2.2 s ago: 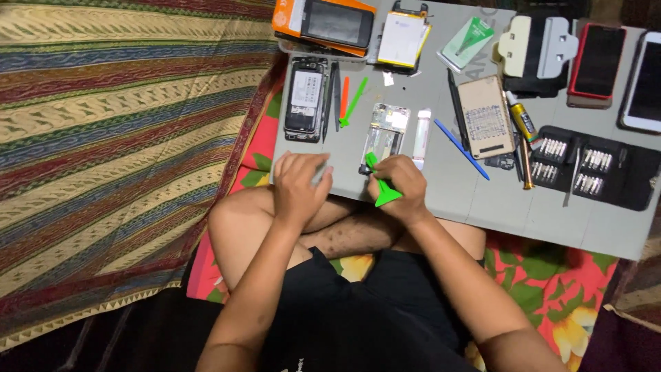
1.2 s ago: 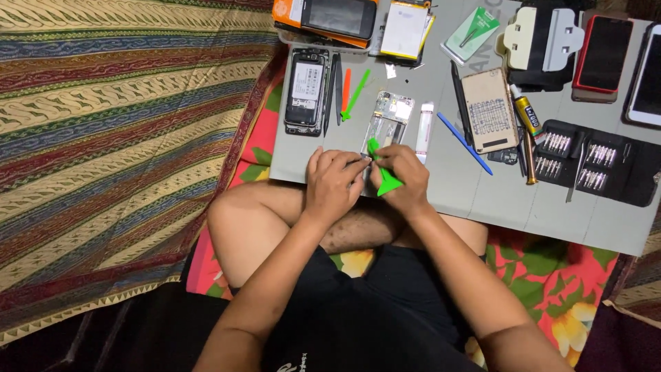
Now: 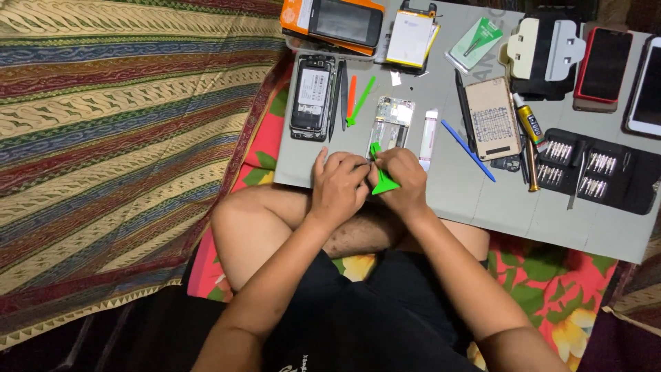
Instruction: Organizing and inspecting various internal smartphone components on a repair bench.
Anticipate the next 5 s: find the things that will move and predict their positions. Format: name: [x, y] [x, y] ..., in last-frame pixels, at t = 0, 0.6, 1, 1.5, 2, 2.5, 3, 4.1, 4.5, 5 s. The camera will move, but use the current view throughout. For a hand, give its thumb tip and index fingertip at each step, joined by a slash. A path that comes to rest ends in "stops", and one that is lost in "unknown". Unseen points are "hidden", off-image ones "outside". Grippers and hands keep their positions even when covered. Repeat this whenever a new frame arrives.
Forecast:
disassembled smartphone with exposed circuit board: [390, 131] [385, 134] [385, 130] [388, 131] [402, 128] [408, 126] [404, 127] [353, 142] [371, 157] [389, 149]
wide green plastic pry tool: [381, 173] [457, 152] [450, 144] [443, 142] hidden hidden hidden [454, 138] stops
left hand: [365, 178]/[370, 171] [399, 179]/[363, 144] [384, 164]/[353, 129] [357, 142]/[376, 153] [351, 141]/[341, 134] [357, 157]/[347, 161] [370, 176]/[358, 146] [314, 115]/[368, 127] [358, 146]/[367, 148] [389, 153]/[372, 119]
right hand: [372, 159]/[376, 166] [450, 141]/[447, 146] [446, 137]/[443, 141] [440, 150]/[447, 118] [410, 150]/[413, 102] [416, 149]/[421, 103] [406, 152]/[422, 104] [419, 158]/[431, 150] [417, 146]/[435, 141] [427, 135]/[433, 139]

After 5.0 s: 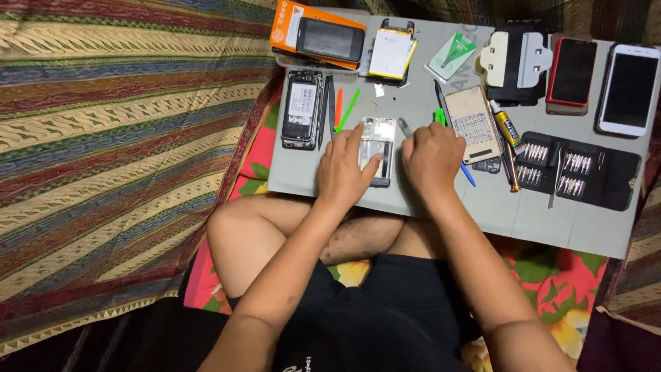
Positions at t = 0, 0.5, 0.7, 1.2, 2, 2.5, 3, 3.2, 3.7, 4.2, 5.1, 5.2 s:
thin silver-white strip component: [407, 131] [367, 156] [365, 157] [366, 157] [364, 157] stops
left hand: [377, 154]/[360, 123] [372, 178]/[356, 156] stops
right hand: [413, 138]/[419, 141] [380, 150]/[376, 138] [374, 150]/[372, 143] [376, 151]/[373, 145] [373, 152]/[370, 146] [381, 165]/[376, 157] [379, 168]/[372, 161] stops

